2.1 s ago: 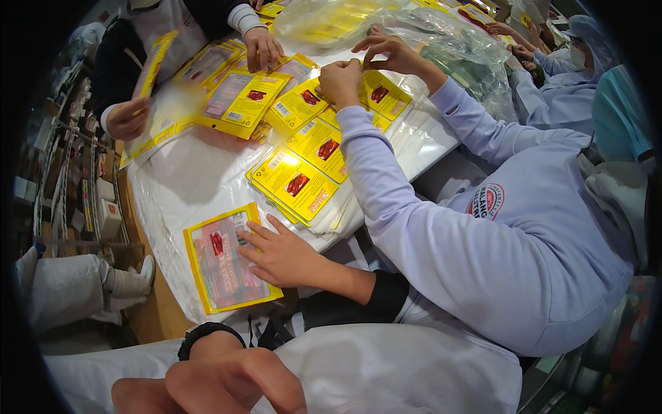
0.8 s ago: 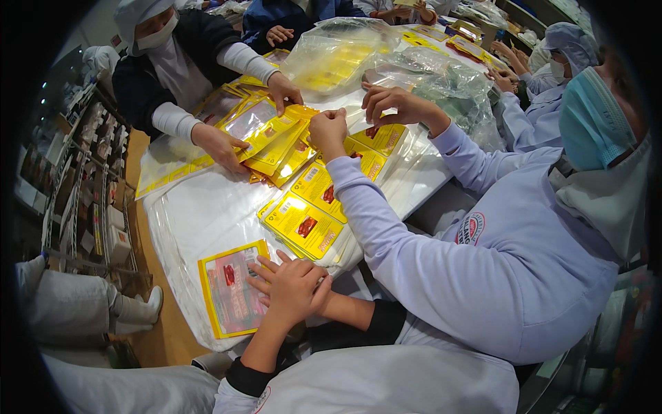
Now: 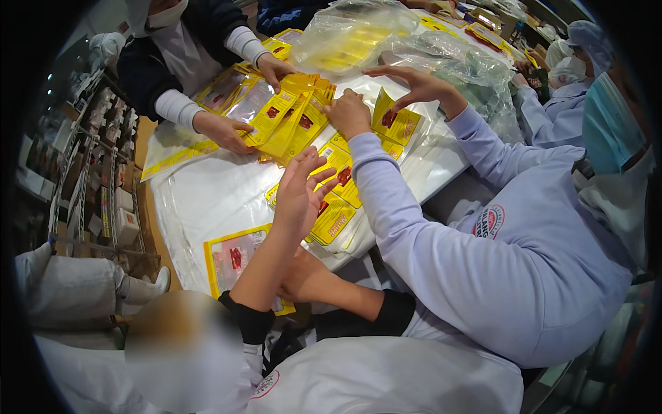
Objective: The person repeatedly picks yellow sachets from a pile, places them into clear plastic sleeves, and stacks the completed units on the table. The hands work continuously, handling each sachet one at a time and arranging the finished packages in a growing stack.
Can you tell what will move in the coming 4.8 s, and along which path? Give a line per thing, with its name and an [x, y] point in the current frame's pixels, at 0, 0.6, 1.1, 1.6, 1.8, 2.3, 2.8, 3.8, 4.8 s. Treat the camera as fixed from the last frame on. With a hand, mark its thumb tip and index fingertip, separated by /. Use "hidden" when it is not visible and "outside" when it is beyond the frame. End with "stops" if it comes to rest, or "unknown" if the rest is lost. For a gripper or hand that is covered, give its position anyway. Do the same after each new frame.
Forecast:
yellow-edged clear pouch: [240, 269] [240, 269] [240, 269] [247, 279] [247, 278] [248, 278] [246, 279] [225, 252] [276, 94]
yellow product label: [394, 118] [394, 118] [303, 171] [236, 253] [241, 252] [242, 253] [241, 256] [229, 241] [294, 94]
left hand: [310, 155]/[313, 150] [351, 152]/[332, 133] [287, 187]/[290, 181] [235, 261]/[228, 252] [239, 260]/[230, 250] [241, 261]/[230, 248] [238, 256]/[199, 235] [228, 275]/[225, 267] [236, 261]/[230, 251]
right hand: [272, 287]/[266, 269] [268, 286]/[257, 257] [272, 287]/[261, 260] [277, 281]/[279, 235] [276, 282]/[279, 235] [275, 282]/[278, 235] [276, 282]/[268, 250] [306, 274]/[297, 244] [295, 262]/[289, 243]

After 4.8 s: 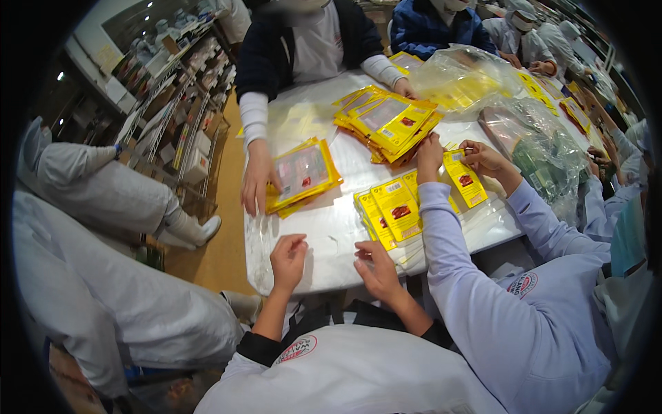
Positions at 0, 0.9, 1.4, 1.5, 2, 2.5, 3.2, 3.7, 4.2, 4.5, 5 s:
stack of yellow-edged clear pouches: [303, 175] [287, 193] [287, 179] [289, 192] stops
yellow-edged clear pouch: hidden hidden [293, 176] [293, 185] [308, 246] [299, 246] [301, 251] [303, 267] [297, 274] stops
yellow product label: hidden hidden hidden hidden [509, 128] [446, 171] [262, 228] [268, 253] [286, 267] [261, 239] [290, 256]
left hand: [302, 241]/[300, 231] [272, 185]/[261, 168] [260, 193]/[245, 194] [258, 207]/[237, 202] [318, 249]/[311, 229] [425, 203]/[422, 198] [249, 232]/[237, 210] [249, 256]/[242, 228] [265, 269]/[250, 234] [242, 249]/[240, 240] [271, 257]/[268, 252]
right hand: [356, 262]/[358, 244] [309, 170]/[295, 142] [301, 210]/[298, 193] [301, 220]/[298, 205] [333, 279]/[332, 253] [330, 281]/[323, 256] [331, 279]/[330, 253] [331, 283]/[332, 251] [310, 268]/[308, 246] [318, 262]/[316, 230] unknown

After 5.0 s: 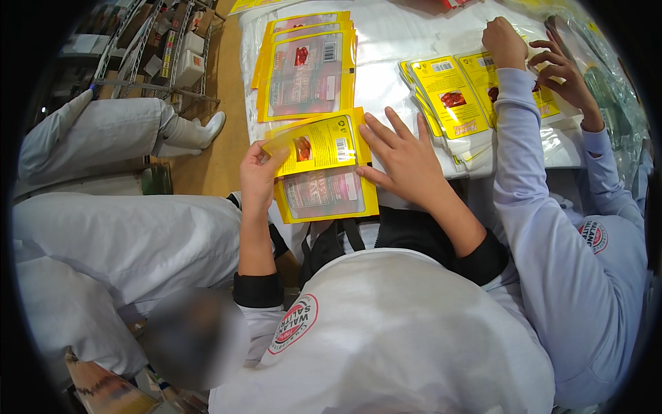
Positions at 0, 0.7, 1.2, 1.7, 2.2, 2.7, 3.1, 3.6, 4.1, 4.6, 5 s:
yellow-edged clear pouch: [323, 167] [323, 168] [316, 166] [316, 166] [335, 38] [412, 27] stops
yellow product label: [311, 146] [313, 145] [312, 142] [312, 142] [350, 27] [436, 29] stops
yellow-edged clear pouch: [306, 76] [306, 76] [306, 76] [306, 76] [306, 76] [303, 72] [332, 136] [327, 135] [333, 156] stops
yellow product label: hidden hidden [526, 74] [526, 74] [526, 74] [526, 74] [526, 74] [518, 67] [285, 102] [324, 135] [327, 132]
left hand: [284, 148]/[280, 141] [288, 145]/[282, 139] [341, 152]/[310, 123] [341, 152]/[305, 126] [326, 72]/[341, 62] [345, 67]/[342, 42] [359, 137]/[351, 112] [487, 80]/[482, 76] [280, 121]/[260, 88] [303, 134]/[299, 122] [307, 131]/[303, 121]

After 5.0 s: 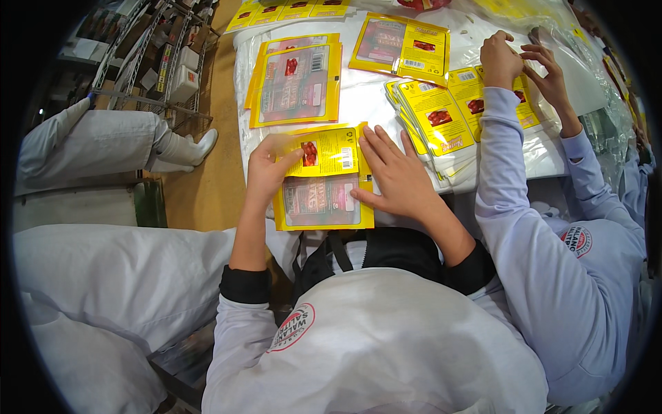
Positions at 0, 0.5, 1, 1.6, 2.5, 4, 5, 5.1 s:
yellow-edged clear pouch: [323, 178] [322, 178] [317, 179] [312, 167] [417, 46] hidden hidden hidden
yellow product label: [319, 152] [318, 151] [313, 152] [325, 151] [438, 47] hidden hidden hidden
yellow-edged clear pouch: [296, 86] [296, 86] [296, 86] [296, 86] [317, 147] [316, 183] stops
yellow product label: hidden hidden hidden [572, 111] [572, 111] [310, 152] stops
left hand: [299, 152]/[295, 141] [303, 155]/[295, 140] [358, 175]/[332, 138] [332, 186]/[337, 170] [343, 180]/[333, 156] [290, 153]/[286, 142] [290, 158]/[286, 146] [291, 159]/[286, 147]
right hand: [356, 190]/[365, 138] [355, 190]/[354, 149] [355, 192]/[358, 157] [397, 159]/[390, 133] [374, 165]/[370, 150] [358, 189]/[358, 143] stops

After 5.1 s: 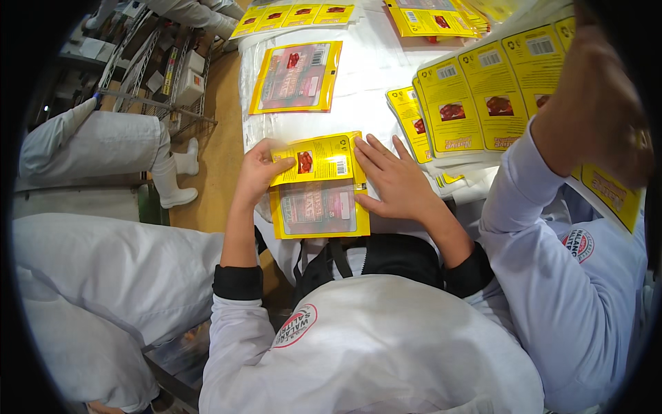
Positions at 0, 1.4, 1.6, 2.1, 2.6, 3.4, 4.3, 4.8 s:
yellow-edged clear pouch: [319, 188] [316, 179] [341, 82] [386, 50] stops
yellow product label: [313, 159] [321, 160] [365, 77] [405, 50] stops
yellow-edged clear pouch: [296, 78] [296, 78] [296, 78] [278, 89] [331, 166] [332, 162] [330, 155] [327, 158]
yellow product label: hidden hidden hidden hidden hidden [561, 89] [504, 91] [387, 186]
left hand: [293, 161]/[288, 149] [345, 205]/[345, 190] [305, 92]/[321, 85] [309, 103]/[296, 83] [333, 174]/[329, 152] [336, 133]/[320, 102] [502, 119]/[487, 108] [357, 168]/[344, 183]
right hand: [360, 195]/[360, 150] [389, 175]/[385, 151] [388, 180]/[387, 157] [374, 184]/[376, 161] [361, 175]/[358, 153] [355, 177]/[353, 155] [356, 182]/[354, 154] [452, 127]/[396, 124]

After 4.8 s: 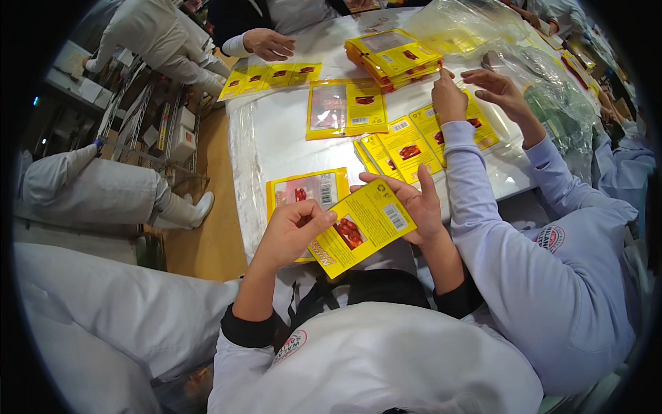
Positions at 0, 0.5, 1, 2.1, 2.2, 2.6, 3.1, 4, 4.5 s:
yellow-edged clear pouch: [307, 207] [307, 207] [307, 207] [311, 219] [310, 219] [307, 220] [315, 188] [392, 53] [375, 74]
yellow product label: [357, 228] [332, 242] [314, 226] [304, 195] [304, 196] [304, 198] [315, 180] [361, 111] [379, 86]
left hand: [332, 216]/[323, 230] [295, 230]/[294, 217] [294, 225]/[284, 199] [292, 195]/[284, 187] [293, 196]/[282, 186] [314, 208]/[300, 184] [300, 135]/[290, 116] [357, 42]/[371, 34] [390, 37]/[387, 21]
right hand: [410, 168]/[362, 174] [353, 219]/[338, 204] [351, 222]/[330, 206] [335, 231]/[348, 187] [334, 231]/[347, 187] [335, 239]/[340, 193] [350, 194]/[349, 190] [382, 187]/[381, 169] [401, 187]/[401, 166]

